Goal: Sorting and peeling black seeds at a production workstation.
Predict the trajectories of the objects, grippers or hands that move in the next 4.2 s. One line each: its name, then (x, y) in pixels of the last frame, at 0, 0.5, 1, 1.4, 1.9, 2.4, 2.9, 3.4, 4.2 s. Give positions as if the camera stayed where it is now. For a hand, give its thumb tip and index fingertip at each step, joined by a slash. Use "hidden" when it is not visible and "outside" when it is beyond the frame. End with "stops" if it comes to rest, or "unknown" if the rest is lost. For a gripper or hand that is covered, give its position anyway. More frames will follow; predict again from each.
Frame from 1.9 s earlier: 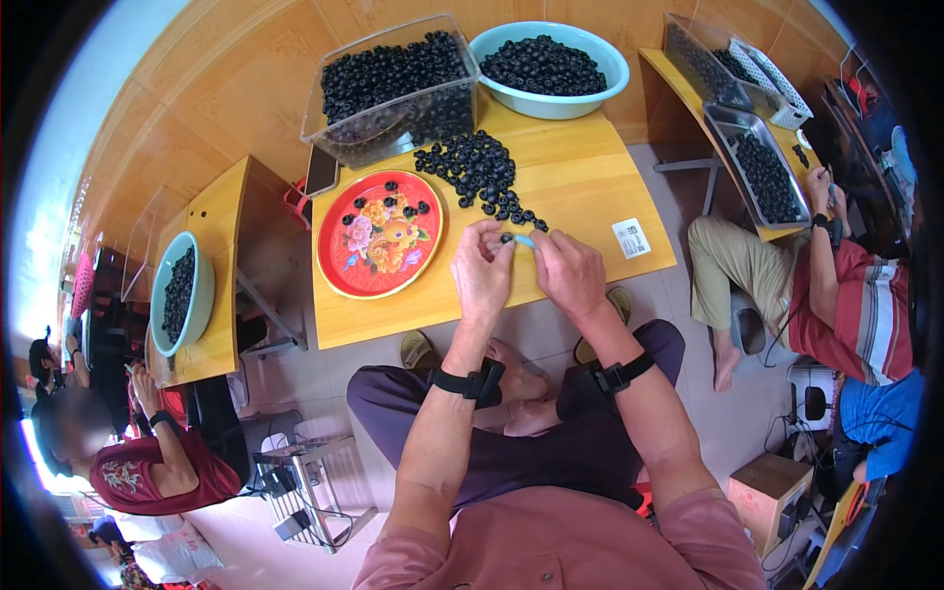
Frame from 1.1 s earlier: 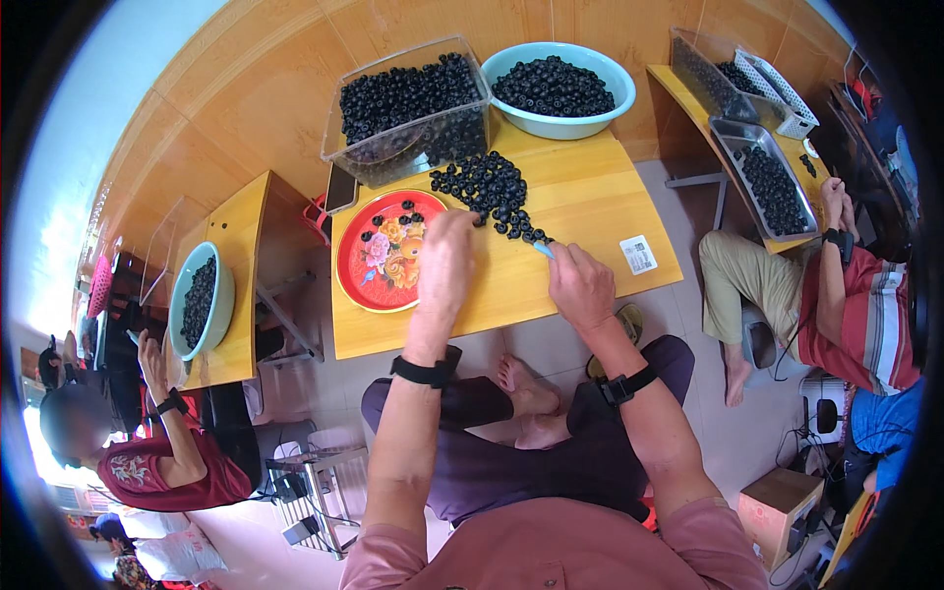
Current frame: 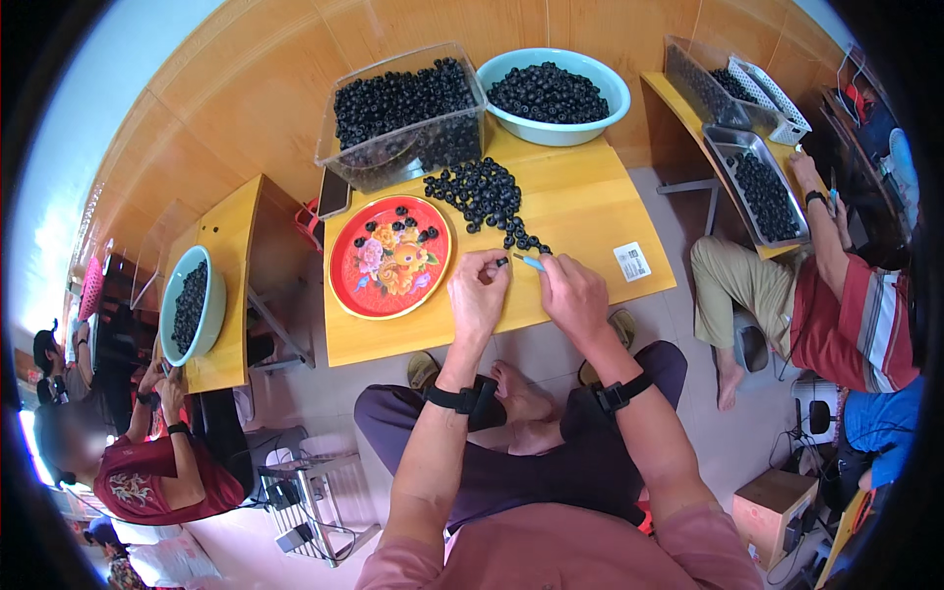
black seed: hidden hidden hidden hidden hidden (492, 247) (503, 264) stops
left hand: (505, 267)/(498, 255) (515, 272)/(505, 253) (514, 274)/(504, 255) (507, 268)/(498, 255) (463, 237)/(461, 219) (503, 250)/(499, 239) (506, 269)/(501, 259) stops

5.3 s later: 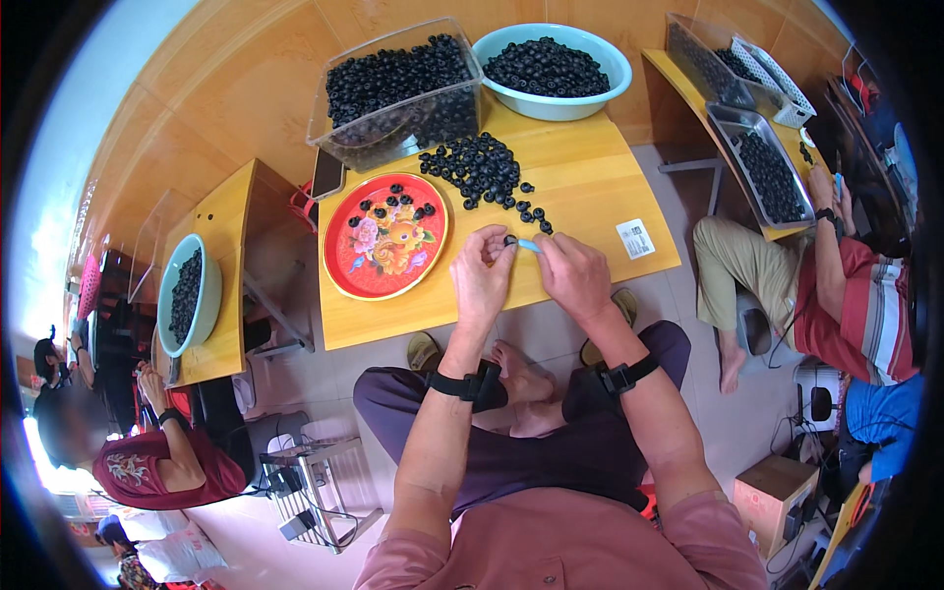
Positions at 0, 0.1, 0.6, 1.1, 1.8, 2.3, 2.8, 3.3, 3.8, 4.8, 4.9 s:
small knife with light blue handle: (528, 245) (530, 244) (532, 238) (534, 239) (526, 248) (528, 242) (532, 236) (549, 210) (521, 154) (536, 185) (546, 184)
black seed: (510, 240) (512, 240) (500, 238) (505, 241) (510, 243) (506, 242) (422, 221) (389, 216) stops
loose pile of black seeds: (478, 170) (478, 170) (478, 170) (478, 170) (478, 170) (478, 170) (478, 170) (478, 170) (479, 175) (469, 188) (469, 188)
left hand: (513, 246)/(500, 230) (514, 247)/(502, 231) (507, 250)/(497, 232) (510, 248)/(502, 233) (514, 251)/(503, 230) (512, 249)/(499, 230) (428, 222)/(423, 209) (496, 256)/(493, 252) (501, 258)/(496, 254) (512, 258)/(490, 233) (512, 257)/(492, 235)
right hand: (542, 252)/(542, 245) (543, 251)/(543, 244) (545, 245)/(547, 242) (546, 246)/(548, 242) (540, 254)/(540, 247) (542, 248)/(542, 242) (549, 242)/(550, 240) (547, 218)/(555, 215) (519, 166)/(529, 172) (515, 178)/(504, 177) (525, 175)/(515, 176)

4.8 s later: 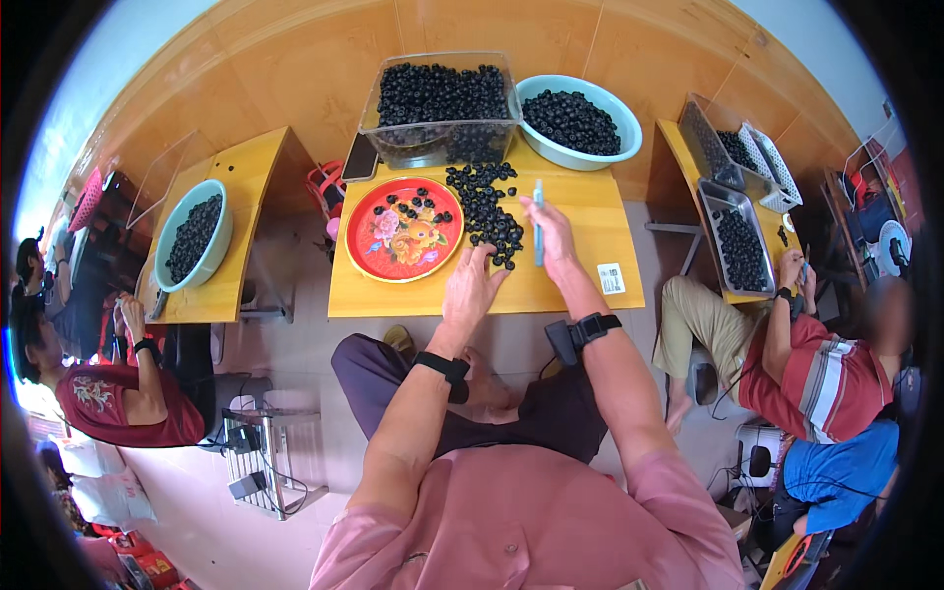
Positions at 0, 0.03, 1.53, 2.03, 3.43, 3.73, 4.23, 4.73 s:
small knife with light blue handle: (538, 218) (547, 220) (525, 248) (509, 264) (507, 265) (510, 259) stops
left hand: (504, 274)/(490, 249) (504, 274)/(491, 251) (495, 263)/(489, 253) (496, 267)/(487, 247) (494, 268)/(481, 260) stops
right hand: (523, 208)/(513, 205) (532, 208)/(522, 207) (527, 256)/(535, 254) (518, 269)/(525, 271) stops

